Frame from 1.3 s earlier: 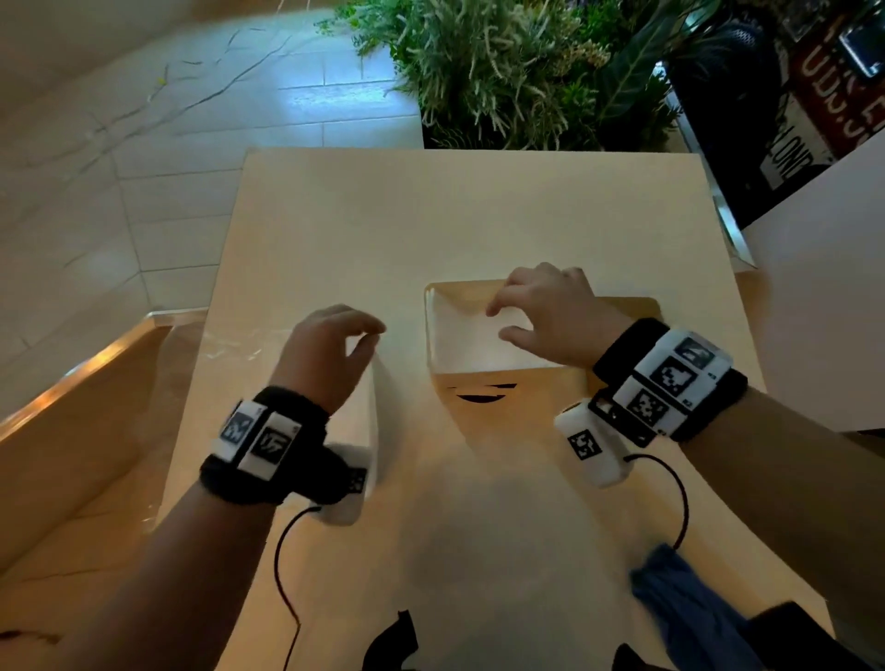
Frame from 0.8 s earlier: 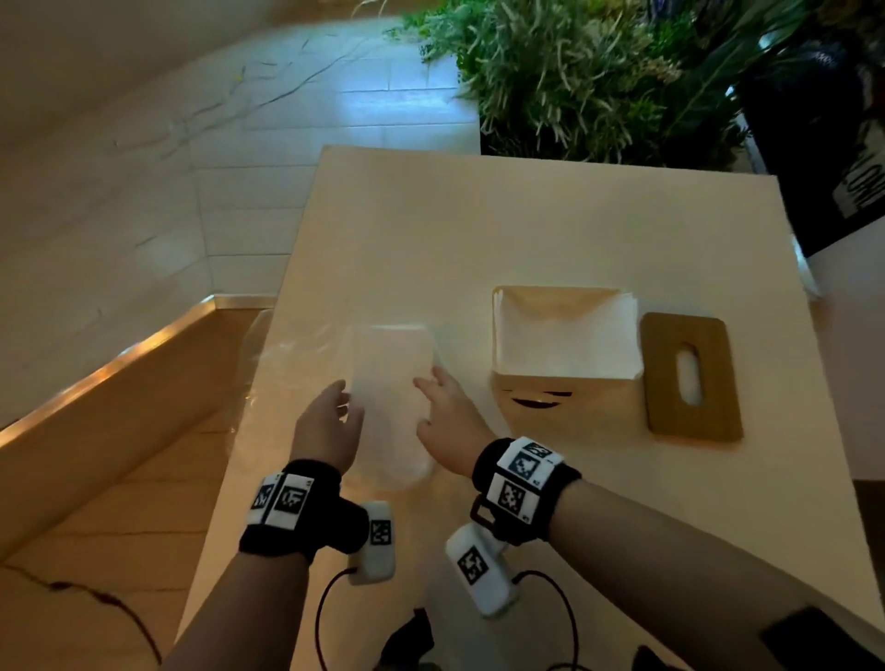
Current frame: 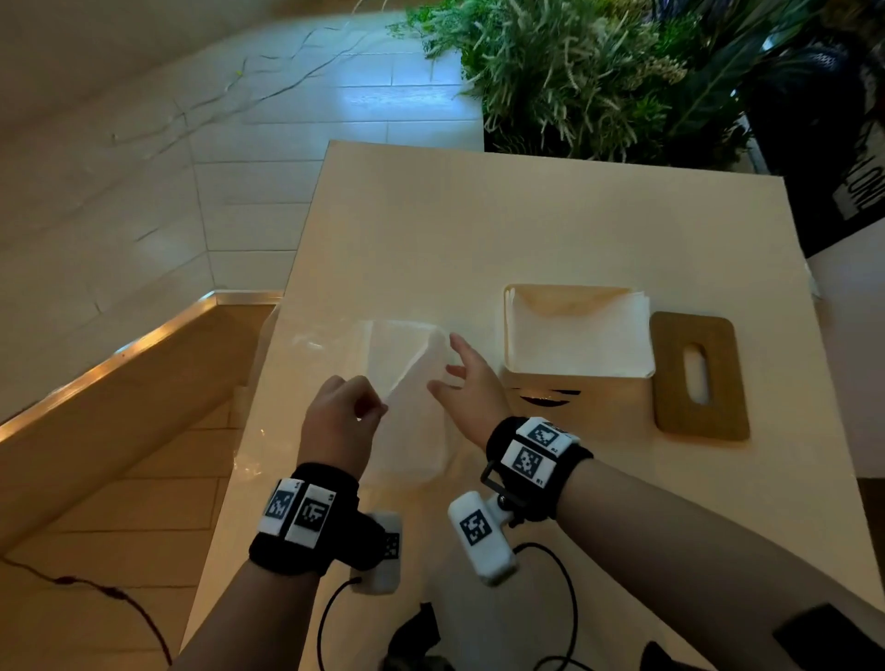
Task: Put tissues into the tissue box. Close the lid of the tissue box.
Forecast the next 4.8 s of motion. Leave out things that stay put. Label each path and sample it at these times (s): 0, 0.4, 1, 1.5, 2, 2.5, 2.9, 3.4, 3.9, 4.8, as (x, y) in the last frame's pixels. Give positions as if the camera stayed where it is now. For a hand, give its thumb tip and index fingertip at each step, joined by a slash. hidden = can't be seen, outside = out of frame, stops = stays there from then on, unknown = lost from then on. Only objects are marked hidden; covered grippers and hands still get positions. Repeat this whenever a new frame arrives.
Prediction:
white tissue sheet: (408, 398) (410, 393) (402, 405) (526, 313) (597, 333) (613, 338) (654, 326) stops
slotted wooden tissue box lid: (698, 375) (698, 375) (698, 375) (698, 375) (698, 375) (698, 375) (702, 371) (719, 342) (594, 314) (577, 330)
left hand: (383, 410)/(376, 414) (396, 426)/(392, 420) (378, 363)/(380, 345) (442, 350)/(442, 349) (540, 325)/(547, 293) (556, 345)/(559, 346) (524, 337)/(538, 331) (492, 371)/(501, 348) (499, 330)/(512, 330) (503, 306)/(499, 293)
right hand: (432, 380)/(452, 331) (427, 360)/(441, 337) (424, 380)/(417, 357) (578, 294)/(590, 285) (612, 333)/(622, 322) (587, 351)/(583, 333) (697, 376)/(708, 361) (693, 379)/(717, 338) (614, 372)/(595, 317) (637, 303)/(634, 275)

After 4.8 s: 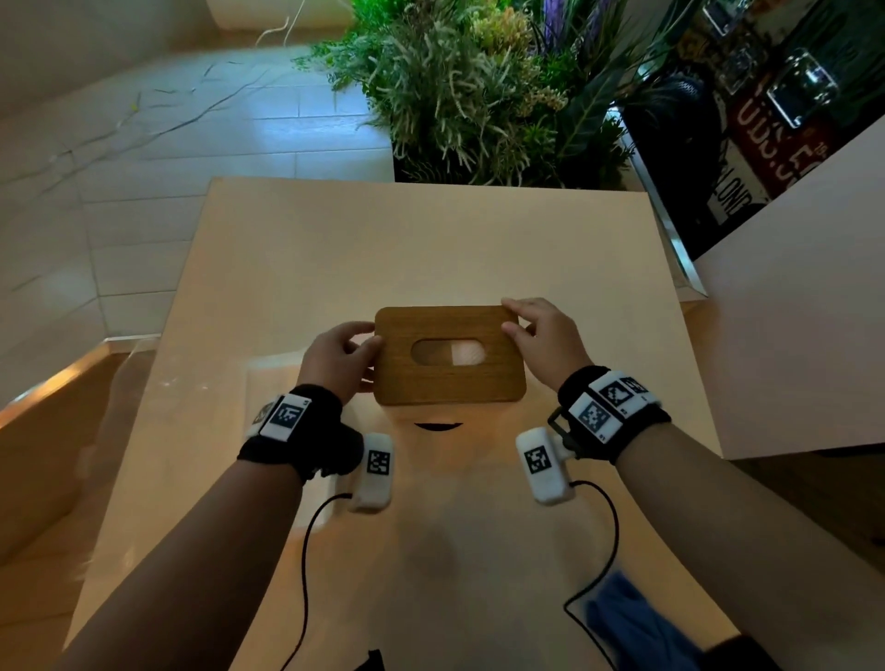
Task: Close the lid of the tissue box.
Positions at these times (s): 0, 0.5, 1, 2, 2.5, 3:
white tissue sheet: (465, 353) (465, 353) (465, 353) (445, 349) (448, 340) (451, 341)
left hand: (376, 336)/(376, 323) (382, 322)/(390, 313) (383, 319)/(390, 304) (446, 390)/(394, 305) stops
right hand: (506, 322)/(503, 295) (499, 312)/(500, 314) (507, 310)/(494, 312) (447, 350)/(450, 342) (471, 332)/(472, 329) (474, 341)/(477, 321)

